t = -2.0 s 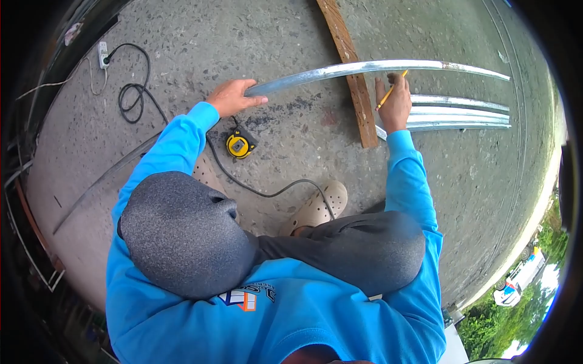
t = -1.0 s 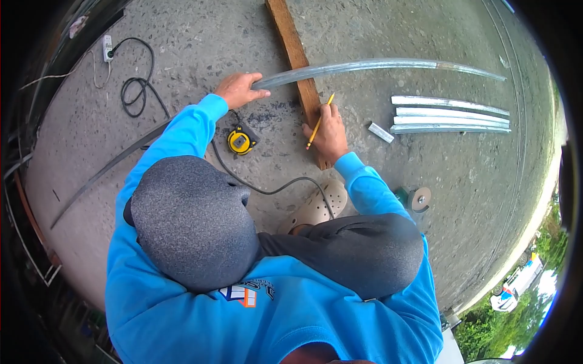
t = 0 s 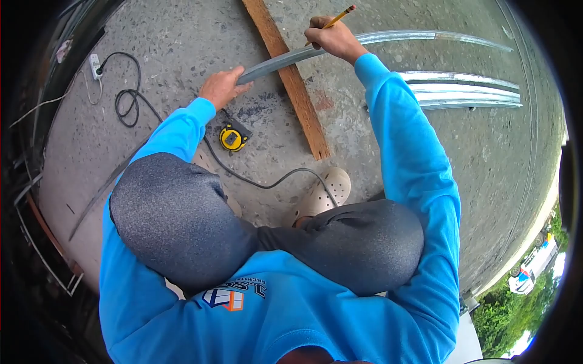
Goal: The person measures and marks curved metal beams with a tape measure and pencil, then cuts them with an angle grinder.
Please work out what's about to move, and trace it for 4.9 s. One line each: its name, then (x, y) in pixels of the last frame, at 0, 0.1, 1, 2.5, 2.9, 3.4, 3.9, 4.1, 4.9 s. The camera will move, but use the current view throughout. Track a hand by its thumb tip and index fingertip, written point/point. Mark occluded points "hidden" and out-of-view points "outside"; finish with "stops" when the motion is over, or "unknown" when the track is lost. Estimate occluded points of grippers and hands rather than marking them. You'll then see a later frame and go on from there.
long curved metal beam: (260, 69) (267, 68) (277, 68) (359, 96) (467, 180) stops
yellow pencil: (331, 24) (331, 25) (324, 27) (340, 124) stops
green angle grinder: (414, 189) (414, 189) (414, 189) (414, 189) (413, 191) (428, 152) (427, 131) (430, 142) (436, 149)
left hand: (250, 84)/(239, 80) (250, 84)/(238, 80) (251, 84)/(237, 80) (237, 97)/(238, 72) (246, 93)/(250, 76) (398, 183)/(410, 142) (394, 168)/(408, 133) (394, 175)/(406, 142) (401, 176)/(407, 148)
right hand: (306, 35)/(311, 39) (308, 35)/(313, 39) (306, 35)/(314, 41) (401, 200)/(408, 202) (401, 186)/(403, 186) (414, 142)/(422, 141) (449, 137)/(421, 106) (449, 146)/(426, 117) (455, 154)/(435, 125)

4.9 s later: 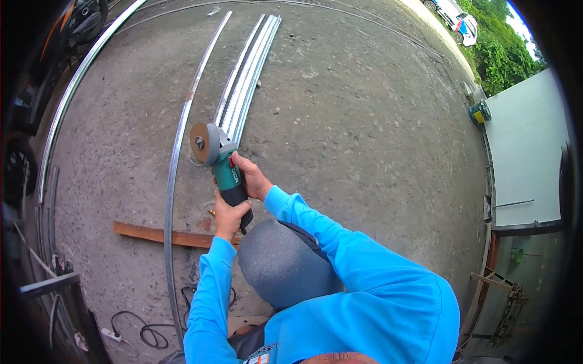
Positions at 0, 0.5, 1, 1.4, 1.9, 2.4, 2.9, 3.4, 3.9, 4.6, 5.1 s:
long curved metal beam: (169, 218) (169, 218) (169, 218) (169, 218) (144, 267) (141, 273) (145, 274) (142, 277) (143, 280) stops
green angle grinder: (225, 173) (227, 176) (229, 174) (224, 180) (224, 180) (221, 186) (208, 189) (204, 191) stops
left hand: (249, 202)/(233, 188) (252, 203)/(235, 189) (254, 202)/(236, 189) (199, 232)/(185, 223) (180, 253)/(180, 256) (177, 255)/(173, 258) (180, 255)/(177, 258) stops
right hand: (237, 152)/(217, 162) (238, 152)/(222, 164) (221, 183)/(222, 176) (217, 183)/(218, 181) (221, 187)/(222, 183) (216, 194)/(218, 187) (207, 202)/(208, 190) (204, 205)/(206, 191) stops

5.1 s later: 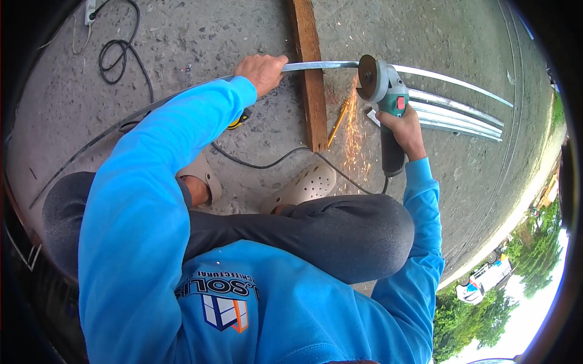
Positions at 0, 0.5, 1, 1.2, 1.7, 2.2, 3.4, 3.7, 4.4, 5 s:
long curved metal beam: (287, 67) (286, 67) (287, 67) (286, 67) (286, 67) (286, 68) (268, 61) (267, 61) (259, 64) (259, 63)
left hand: (280, 72)/(276, 67) (278, 72)/(277, 67) (277, 73)/(276, 67) (276, 73)/(275, 67) (278, 71)/(275, 67) (280, 72)/(275, 66) (219, 79)/(211, 74) stops
right hand: (379, 115)/(388, 108) (378, 115)/(386, 109) (378, 112)/(385, 107) (378, 111)/(385, 106) (377, 113)/(384, 109) (382, 111)/(389, 107) (388, 122)/(393, 116) (386, 110)/(392, 105) (384, 107)/(391, 102) (385, 104)/(391, 100)

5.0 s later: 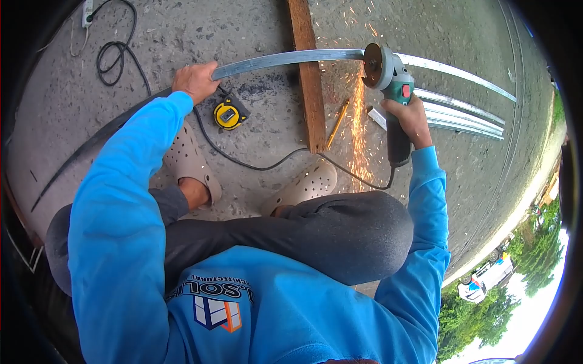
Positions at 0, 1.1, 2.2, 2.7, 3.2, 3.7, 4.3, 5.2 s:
green angle grinder: (396, 96) (397, 92) (397, 88) (405, 106) (403, 118) (397, 109) stops
left hand: (219, 77)/(211, 74) (219, 77)/(212, 73) (218, 77)/(211, 72) (228, 82)/(219, 74) (234, 84)/(219, 80) (224, 82)/(218, 76) (223, 82)/(218, 75) unknown
right hand: (386, 103)/(392, 99) (386, 100)/(392, 98) (386, 96)/(393, 94) (394, 113)/(399, 110) (393, 125)/(397, 120) (387, 116)/(393, 112) stops

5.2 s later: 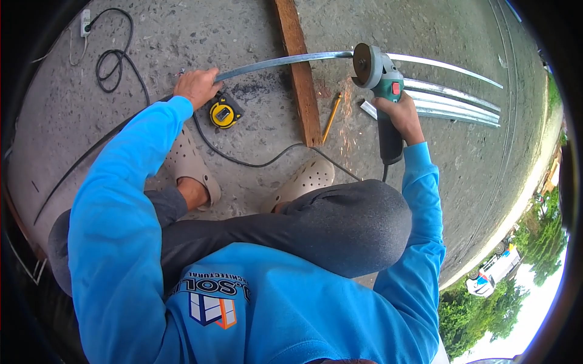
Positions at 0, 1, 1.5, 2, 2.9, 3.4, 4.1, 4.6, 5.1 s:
long curved metal beam: hidden (247, 70) (246, 69) (246, 70) (240, 71) (232, 75) outside (205, 18) (302, 43)
green angle grinder: (387, 94) (387, 89) (387, 89) (387, 88) (383, 93) (401, 142) (403, 159) (405, 152) (403, 152)
right hand: (377, 101)/(384, 99) (376, 97)/(383, 96) (377, 97)/(383, 97) (377, 96)/(383, 95) (374, 100)/(380, 101) (420, 142)/(398, 139) (401, 164)/(393, 163) (409, 156)/(395, 145) (410, 154)/(396, 140)

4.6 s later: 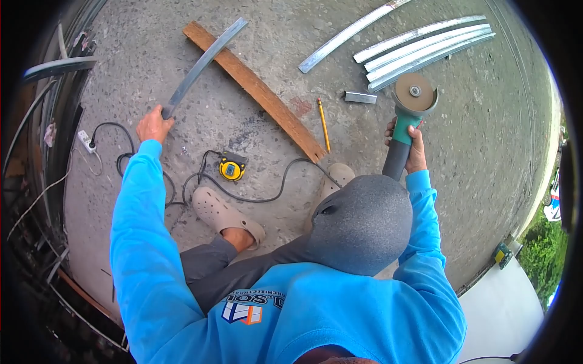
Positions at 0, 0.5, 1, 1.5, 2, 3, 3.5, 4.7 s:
yellow pencil: (323, 126) (323, 126) (323, 126) (322, 115) (299, 135) (244, 141) hidden hidden
green angle grinder: (405, 123) (409, 128) (407, 134) (402, 150) (368, 127) (341, 104) stops
short metal beam section: (355, 27) (355, 27) (355, 27) (355, 27) (355, 27) (355, 27) (407, 6) (451, 38)
bundle of metal beams: (428, 45) (428, 45) (428, 45) (428, 45) (428, 45) (428, 45) (433, 42) (445, 50)
left hand: (169, 119)/(161, 111) (277, 133)/(263, 125) (389, 179)/(372, 155) (330, 131)/(332, 125) (292, 139)/(291, 131) (233, 127)/(233, 122) (360, 40)/(349, 16) (416, 79)/(396, 46)
right hand: (409, 126)/(394, 120) (408, 123)/(392, 114) (393, 134)/(391, 128) (388, 154)/(392, 147) (357, 136)/(365, 124) (383, 80)/(395, 87) (393, 39)/(429, 65) (424, 62)/(412, 71)

